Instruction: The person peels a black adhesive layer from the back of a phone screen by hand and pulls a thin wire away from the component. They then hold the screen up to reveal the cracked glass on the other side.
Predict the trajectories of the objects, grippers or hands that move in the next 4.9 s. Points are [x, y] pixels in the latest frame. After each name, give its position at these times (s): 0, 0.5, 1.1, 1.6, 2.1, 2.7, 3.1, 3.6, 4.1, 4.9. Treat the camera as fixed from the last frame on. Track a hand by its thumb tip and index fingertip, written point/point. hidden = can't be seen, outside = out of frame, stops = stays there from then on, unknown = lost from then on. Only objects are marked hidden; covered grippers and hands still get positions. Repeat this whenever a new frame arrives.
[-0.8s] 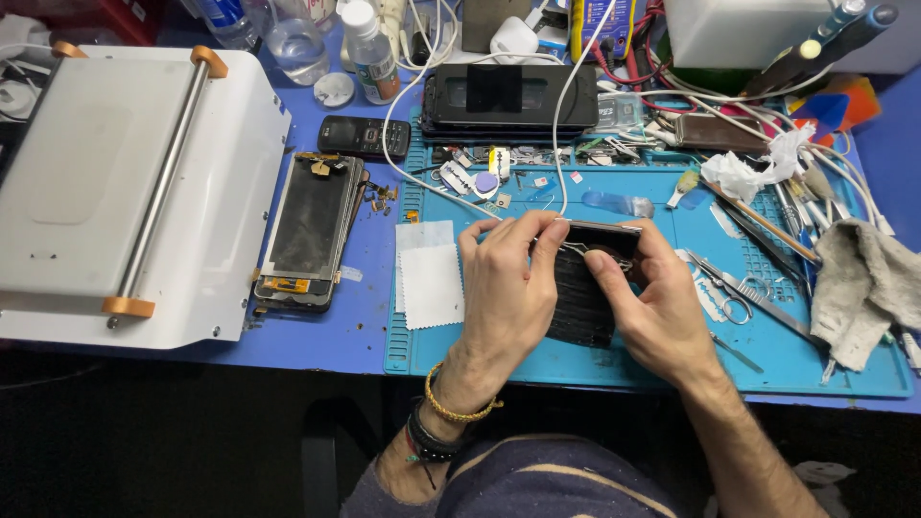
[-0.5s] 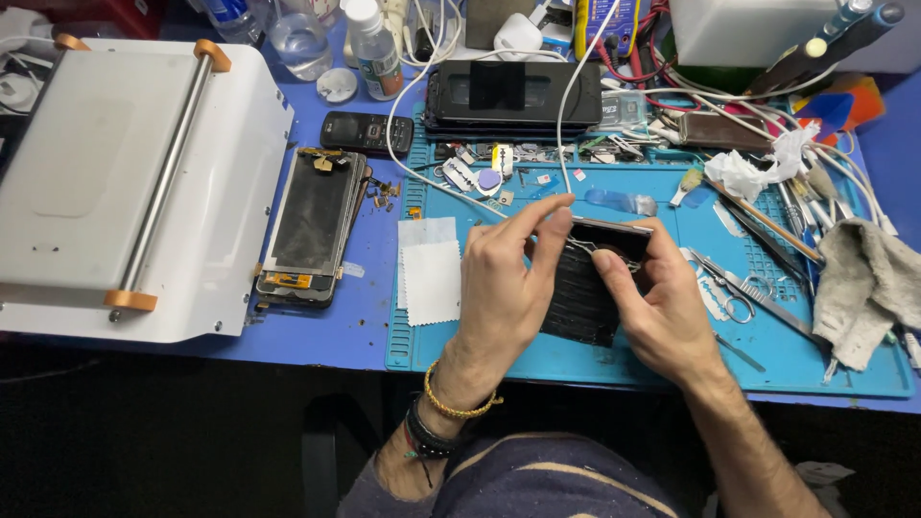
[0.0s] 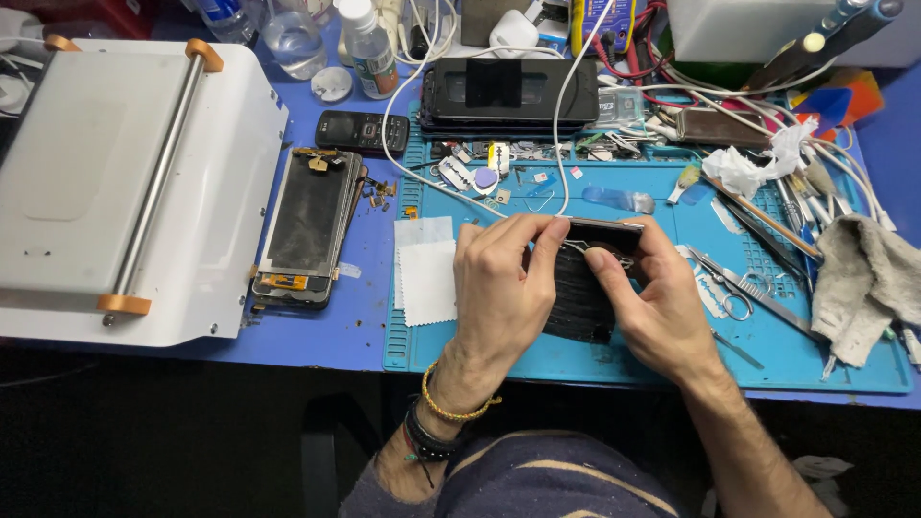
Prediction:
left hand: [564, 221]/[558, 234] [551, 208]/[548, 199] [550, 220]/[552, 223] [579, 225]/[562, 226] [547, 218]/[553, 221] [565, 219]/[560, 228] [535, 203]/[553, 200] [552, 215]/[551, 227] [580, 226]/[564, 221] [568, 220]/[561, 223]

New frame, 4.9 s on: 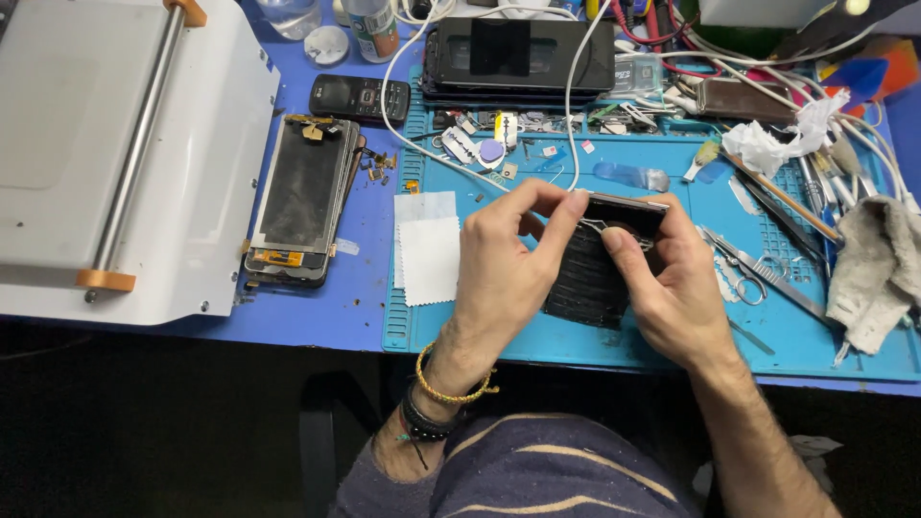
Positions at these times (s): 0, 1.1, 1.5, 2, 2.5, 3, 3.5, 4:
phone screen with black adhesive backing: [600, 255] [601, 252] [601, 253] [606, 248] [606, 251] [603, 251] [600, 230] [607, 188]
left hand: [581, 199]/[572, 202] [576, 227]/[576, 209] [584, 201]/[576, 203] [594, 225]/[583, 202] [580, 227]/[583, 187] [591, 236]/[583, 194] [584, 217]/[577, 180] [587, 181]/[567, 142]
right hand: [609, 236]/[614, 217] [609, 231]/[617, 214] [611, 232]/[619, 220] [612, 227]/[621, 218] [613, 230]/[623, 224] [616, 230]/[619, 220] [672, 182]/[656, 210] [646, 154]/[662, 161]

